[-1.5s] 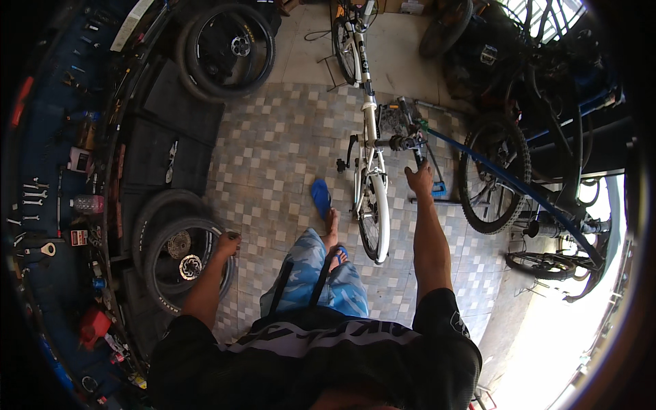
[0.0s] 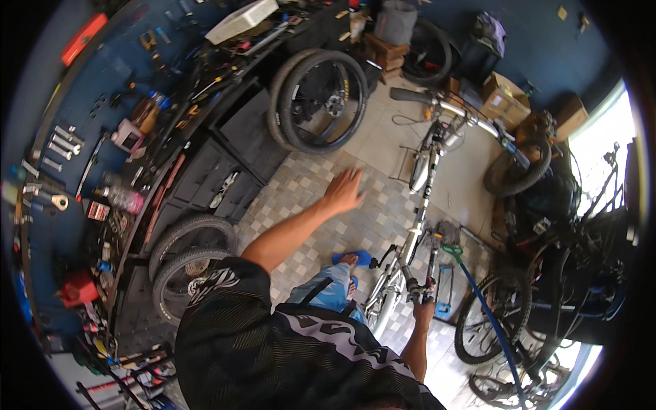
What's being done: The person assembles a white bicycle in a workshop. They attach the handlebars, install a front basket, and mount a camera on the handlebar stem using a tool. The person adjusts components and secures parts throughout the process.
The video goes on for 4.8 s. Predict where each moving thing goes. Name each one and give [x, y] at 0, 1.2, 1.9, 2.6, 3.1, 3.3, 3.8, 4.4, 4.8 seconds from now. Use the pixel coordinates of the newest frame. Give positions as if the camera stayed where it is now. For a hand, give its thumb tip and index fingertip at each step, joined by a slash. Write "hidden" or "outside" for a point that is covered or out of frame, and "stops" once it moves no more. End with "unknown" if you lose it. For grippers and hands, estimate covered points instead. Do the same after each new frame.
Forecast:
small grey lubricant bottle with yellow label: hidden hidden hidden hidden hidden hidden [168, 81] [195, 64] [228, 44]
left hand: [364, 193]/[359, 168] [234, 229]/[229, 224] [215, 228]/[213, 235] [210, 201]/[209, 211] [223, 210]/[222, 220] [223, 211]/[223, 222] [239, 239]/[240, 250] [228, 240]/[224, 243] [215, 216]/[212, 217]
right hand: [414, 297]/[427, 298] [285, 159]/[284, 144] [174, 93]/[178, 86] [171, 106]/[171, 95] [173, 99]/[174, 85] [175, 96]/[179, 79] [166, 86]/[170, 76] [193, 61]/[202, 51] [223, 42]/[237, 33]

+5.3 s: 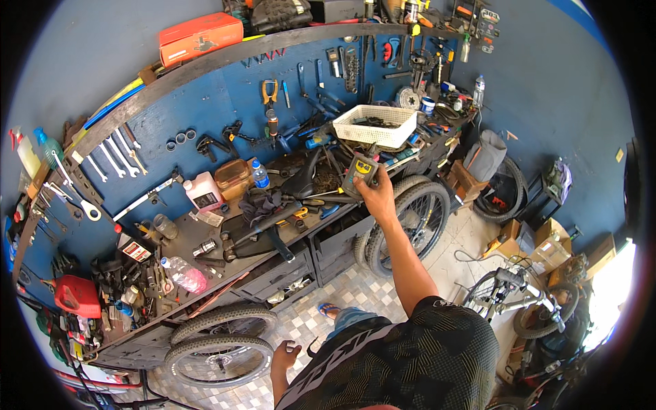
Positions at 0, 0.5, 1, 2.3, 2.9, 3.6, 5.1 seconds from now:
small grey lubricant bottle with yellow label: [361, 174] [359, 180] [326, 182] outside [411, 404] [446, 383] [449, 385]
white folding bicycle: [499, 296] [499, 296] [499, 296] [499, 296] [514, 378] [479, 378] [474, 376]
left hand: [301, 347]/[292, 343] [300, 342]/[291, 339] [306, 346]/[297, 345] [379, 360]/[389, 360] [524, 291]/[533, 284] [527, 286]/[536, 275] [526, 285]/[533, 272]
right hand: [356, 177]/[365, 164] [354, 182]/[364, 167] [323, 187]/[328, 170] outside [416, 402]/[408, 406] [448, 387]/[445, 384] [447, 391]/[449, 390]

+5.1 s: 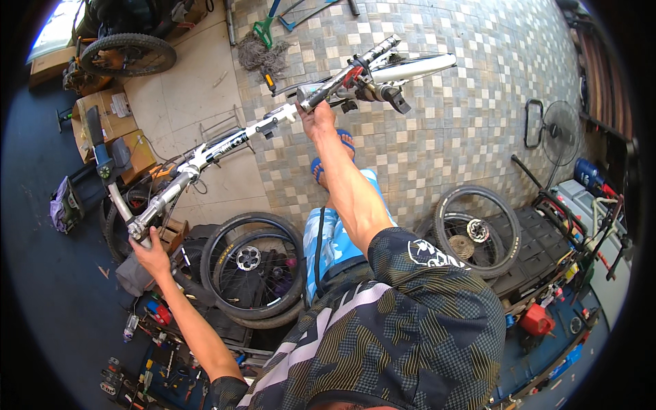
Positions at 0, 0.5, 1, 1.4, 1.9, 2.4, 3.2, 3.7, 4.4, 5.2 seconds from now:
small grey lubricant bottle with yellow label: [309, 99] [312, 95] [313, 96] [317, 99] [317, 100] [318, 98] [316, 111] [333, 124] [319, 98] [350, 116]
right hand: [316, 92]/[311, 90] [317, 92]/[314, 90] [318, 90]/[314, 90] [331, 92]/[324, 91] [329, 89]/[323, 87] [324, 90]/[317, 90] [318, 108]/[315, 109] [327, 119]/[329, 123] [320, 85]/[315, 86] [349, 117]/[358, 112]

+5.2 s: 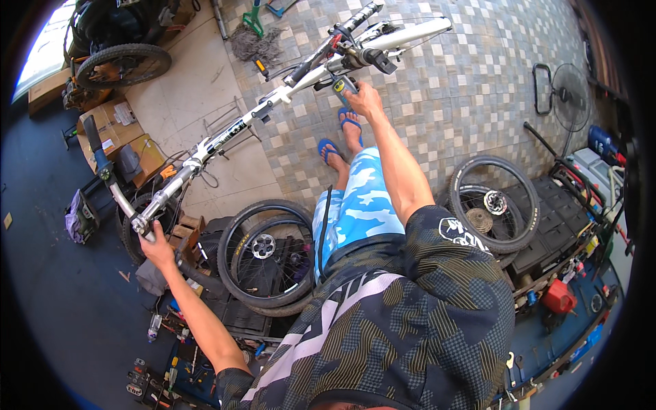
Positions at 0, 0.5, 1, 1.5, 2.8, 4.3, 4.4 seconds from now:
small grey lubricant bottle with yellow label: [345, 90] [352, 88] [346, 90] [347, 89] [442, 296] hidden hidden
left hand: [155, 219]/[144, 221] [155, 220]/[144, 221] [155, 220]/[144, 221] [155, 219]/[143, 221] [165, 139]/[114, 143] [331, 173]/[320, 144] [324, 164]/[312, 137]
right hand: [344, 91]/[354, 86] [350, 88]/[361, 84] [344, 92]/[354, 88] [346, 89]/[357, 88] [435, 297]/[443, 295] [446, 236]/[458, 220] [442, 225]/[454, 208]

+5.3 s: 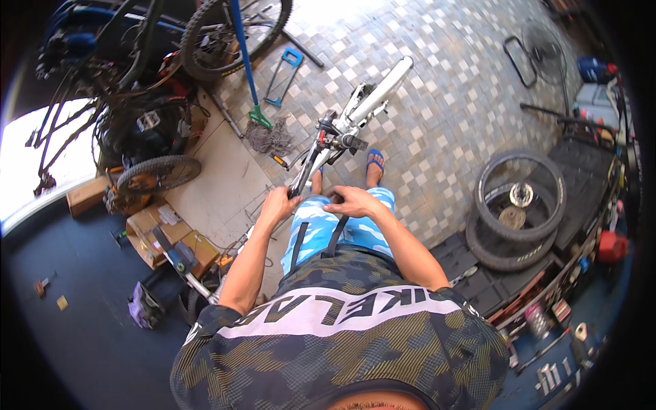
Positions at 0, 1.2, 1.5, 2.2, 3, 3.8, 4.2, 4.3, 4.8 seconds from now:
white folding bicycle: [313, 169] [308, 169] [298, 172] [297, 172] [295, 178] [295, 174] [296, 176] [295, 176] [291, 179]
red pipe wrench with long metal handle: [309, 162] [267, 155] [263, 166] [258, 168] [255, 176] [259, 164] [266, 164] stops
left hand: [303, 197]/[292, 196] [284, 187]/[282, 180] [282, 190]/[277, 188] [275, 193]/[268, 192] [272, 209]/[269, 203] [274, 192]/[272, 190] [280, 194]/[279, 190] stops
right hand: [325, 208]/[331, 197] [362, 154]/[363, 152] [351, 146]/[355, 149] [360, 145]/[350, 148] [357, 146]/[351, 152] [348, 153]/[359, 150] [356, 154]/[356, 157] [355, 154]/[355, 156] [355, 156]/[348, 160]

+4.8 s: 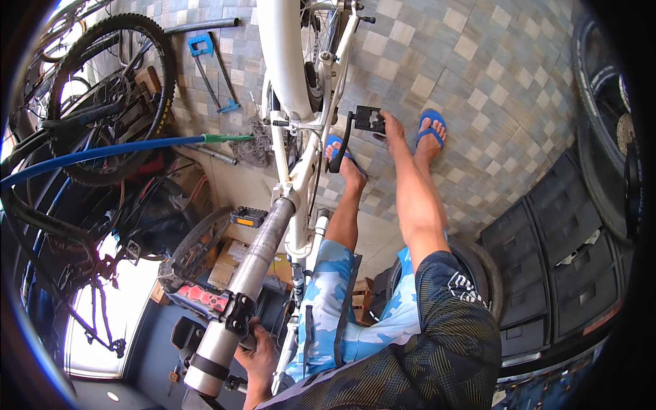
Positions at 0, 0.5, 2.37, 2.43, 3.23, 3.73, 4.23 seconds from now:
white folding bicycle: [299, 213] [298, 218] [251, 271] [247, 271] [235, 282] [249, 232] [256, 271]
red pipe wrench with long metal handle: [210, 304] [196, 337] [229, 255] [226, 255] [279, 301] [283, 303] [277, 299]
left hand: [258, 324]/[252, 321] [255, 335]/[248, 332] [258, 284]/[248, 265] [260, 283]/[249, 262] [163, 220]/[200, 186] [244, 183]/[263, 165] [235, 206]/[260, 202]
right hand: [381, 106]/[375, 114] [378, 104]/[376, 117] [262, 322]/[259, 298] [259, 325]/[254, 298] [266, 321]/[277, 319] [277, 328]/[289, 323] [266, 326]/[287, 336]

